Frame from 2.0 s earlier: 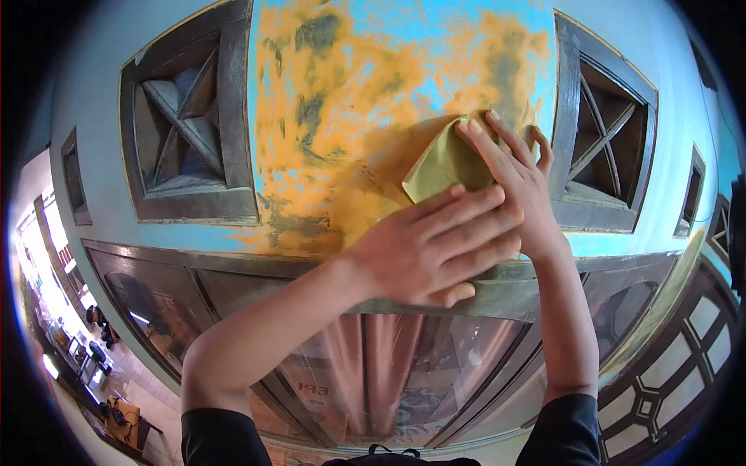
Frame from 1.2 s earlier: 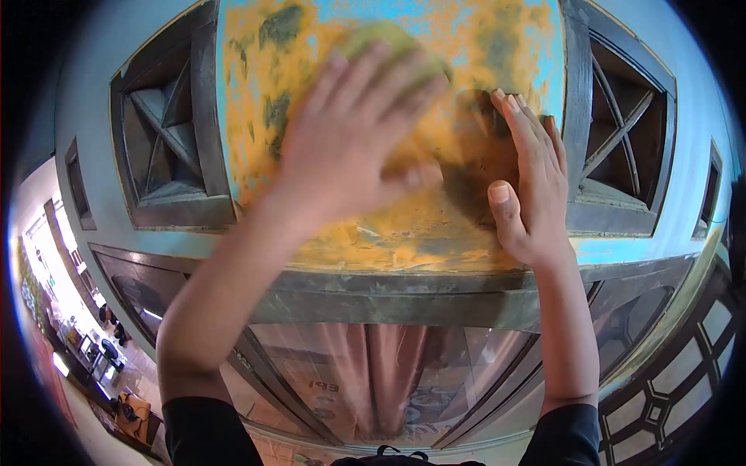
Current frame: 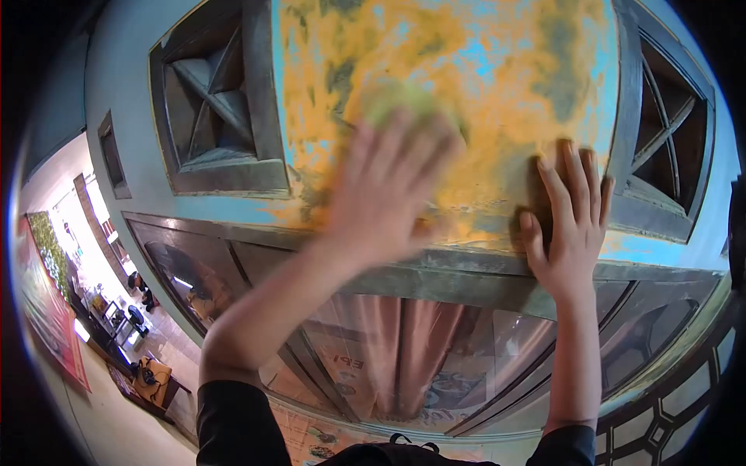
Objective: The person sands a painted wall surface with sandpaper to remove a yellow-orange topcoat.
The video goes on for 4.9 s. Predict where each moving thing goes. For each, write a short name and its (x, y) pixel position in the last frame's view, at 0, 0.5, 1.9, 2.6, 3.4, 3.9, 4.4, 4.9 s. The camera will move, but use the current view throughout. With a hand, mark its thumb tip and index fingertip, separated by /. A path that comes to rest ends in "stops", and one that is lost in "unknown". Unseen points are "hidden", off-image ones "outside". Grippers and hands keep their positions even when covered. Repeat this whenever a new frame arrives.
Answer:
yellow-green sandpaper sheet: (406, 120) (215, 208) (212, 210) (221, 213) (230, 220) (222, 212) (202, 207) (200, 206)
left hand: (455, 216)/(450, 137) (267, 235)/(229, 201) (261, 242)/(229, 204) (253, 249)/(233, 211) (267, 257)/(243, 216) (264, 249)/(236, 209) (247, 240)/(219, 202) (245, 241)/(215, 203)
right hand: (530, 209)/(542, 161) (500, 282)/(540, 241) (387, 257)/(405, 221) (381, 253)/(409, 220) (381, 254)/(408, 221) unknown

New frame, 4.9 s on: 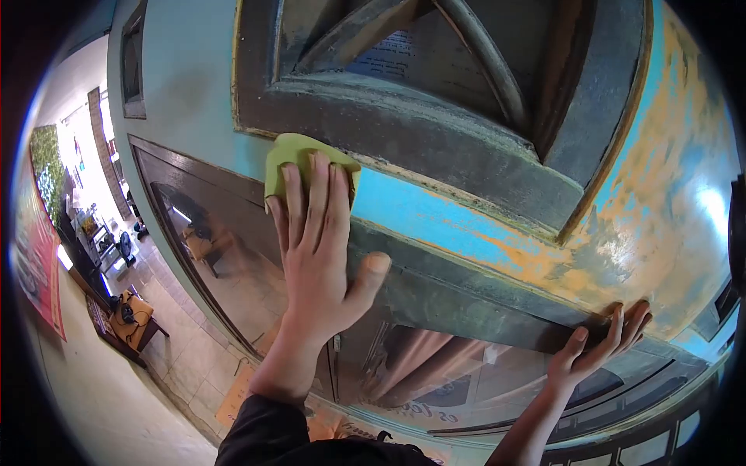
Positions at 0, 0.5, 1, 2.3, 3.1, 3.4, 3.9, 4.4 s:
yellow-green sandpaper sheet: (310, 172) (354, 190) (398, 226) (473, 214) (487, 266) (475, 245) (437, 237) (426, 232)
left hand: (406, 268)/(348, 176) (426, 283)/(377, 194) (458, 309)/(430, 226) (533, 308)/(506, 220) (540, 334)/(517, 267) (528, 320)/(495, 245) (500, 306)/(457, 235) (495, 304)/(448, 231)
right hand: (586, 329)/(623, 303) (587, 330)/(620, 304) (587, 330)/(622, 305) (615, 341)/(640, 313) (611, 348)/(627, 319) (611, 346)/(630, 317) (571, 331)/(589, 307) (577, 341)/(590, 311)

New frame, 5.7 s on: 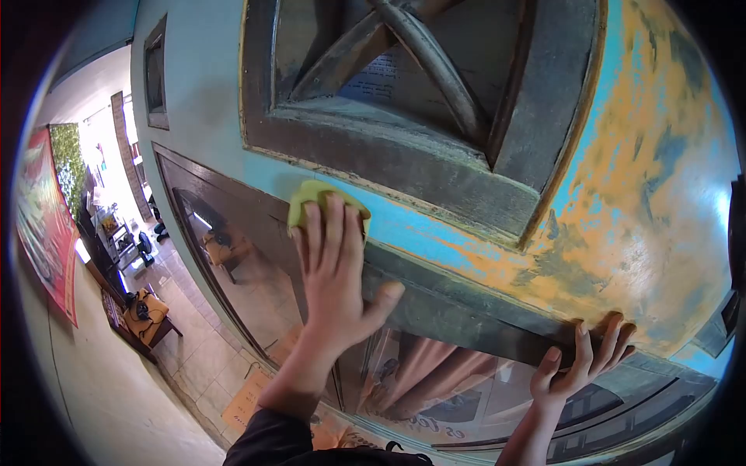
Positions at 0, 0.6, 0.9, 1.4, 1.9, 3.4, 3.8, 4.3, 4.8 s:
yellow-green sandpaper sheet: (328, 210) (344, 204) (354, 219) (416, 233) (637, 319) (723, 230) (694, 255) (724, 241) (676, 277)
left hand: (397, 274)/(345, 206) (404, 282)/(366, 204) (415, 299)/(374, 219) (477, 316)/(456, 242) (601, 367)/(609, 354) (685, 162)/(705, 98) (675, 181)/(705, 119) (678, 187)/(704, 128) (677, 187)/(705, 125)
right hand: (558, 350)/(580, 322) (555, 345)/(584, 321) (553, 348)/(585, 321) (583, 366)/(612, 340) (605, 396)/(631, 357) (667, 304)/(696, 225) (623, 329)/(661, 250) (673, 291)/(699, 220) (609, 349)/(636, 276)

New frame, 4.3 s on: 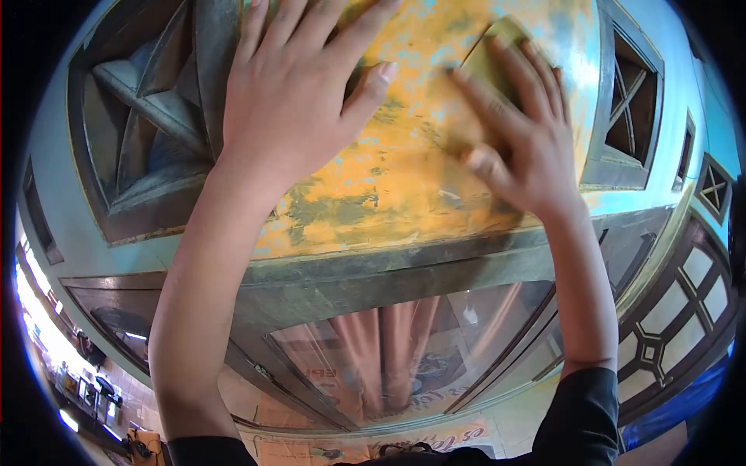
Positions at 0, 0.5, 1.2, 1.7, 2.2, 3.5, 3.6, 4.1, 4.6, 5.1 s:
yellow-green sandpaper sheet: (504, 68) (465, 141) (469, 179) (532, 130) (493, 182) (515, 58) (571, 12) (506, 99) (550, 6) (514, 100)
right hand: (456, 156)/(457, 74) (428, 249)/(408, 170) (441, 265)/(423, 199) (473, 226)/(468, 149) (461, 267)/(446, 206) (477, 142)/(459, 60) (525, 59)/outside (485, 195)/(461, 105) (493, 65)/outside (485, 188)/(463, 105)

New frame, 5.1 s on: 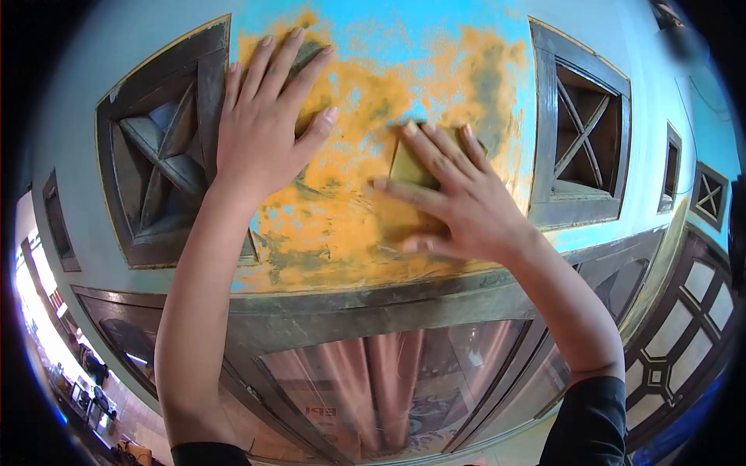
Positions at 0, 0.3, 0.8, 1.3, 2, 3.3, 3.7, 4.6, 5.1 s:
yellow-green sandpaper sheet: (427, 169) (424, 123) (431, 174) (421, 189) (439, 143) (319, 3) (310, 5) hidden hidden
left hand: (324, 107)/(328, 51) (321, 108)/(327, 52) (322, 120)/(325, 64) (321, 146)/(321, 87) (517, 238)/(512, 144) (385, 37)/outside (366, 33)/outside outside outside
right hand: (406, 243)/(380, 181) (383, 208)/(370, 139) (395, 253)/(380, 180) (416, 235)/(397, 218) (462, 204)/(451, 185) (468, 168)/(472, 122) (471, 57)/(479, 13) (490, 55)/(484, 20) (489, 56)/(485, 21)

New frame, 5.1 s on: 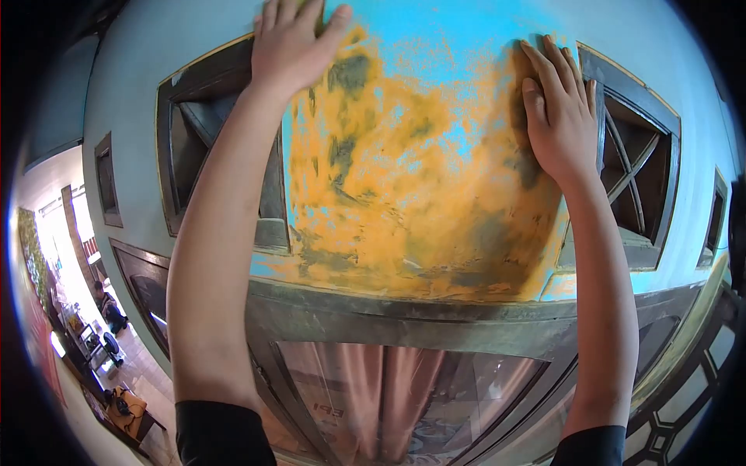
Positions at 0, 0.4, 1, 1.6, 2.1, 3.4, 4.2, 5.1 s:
yellow-green sandpaper sheet: hidden hidden (375, 36) hidden hidden (345, 233) (304, 284) (266, 275)
left hand: (352, 6)/outside (368, 7)/outside (422, 53)/outside (386, 6)/outside (497, 80)/(476, 13) (392, 280)/(383, 212) (347, 314)/(321, 265) (299, 304)/(281, 264)
right hand: (534, 82)/(531, 45) (532, 84)/(531, 45) (524, 87)/(527, 46) (522, 89)/(526, 47) (536, 85)/(531, 46) (519, 136)/(520, 90) (452, 319)/(483, 280) (427, 315)/(480, 283)

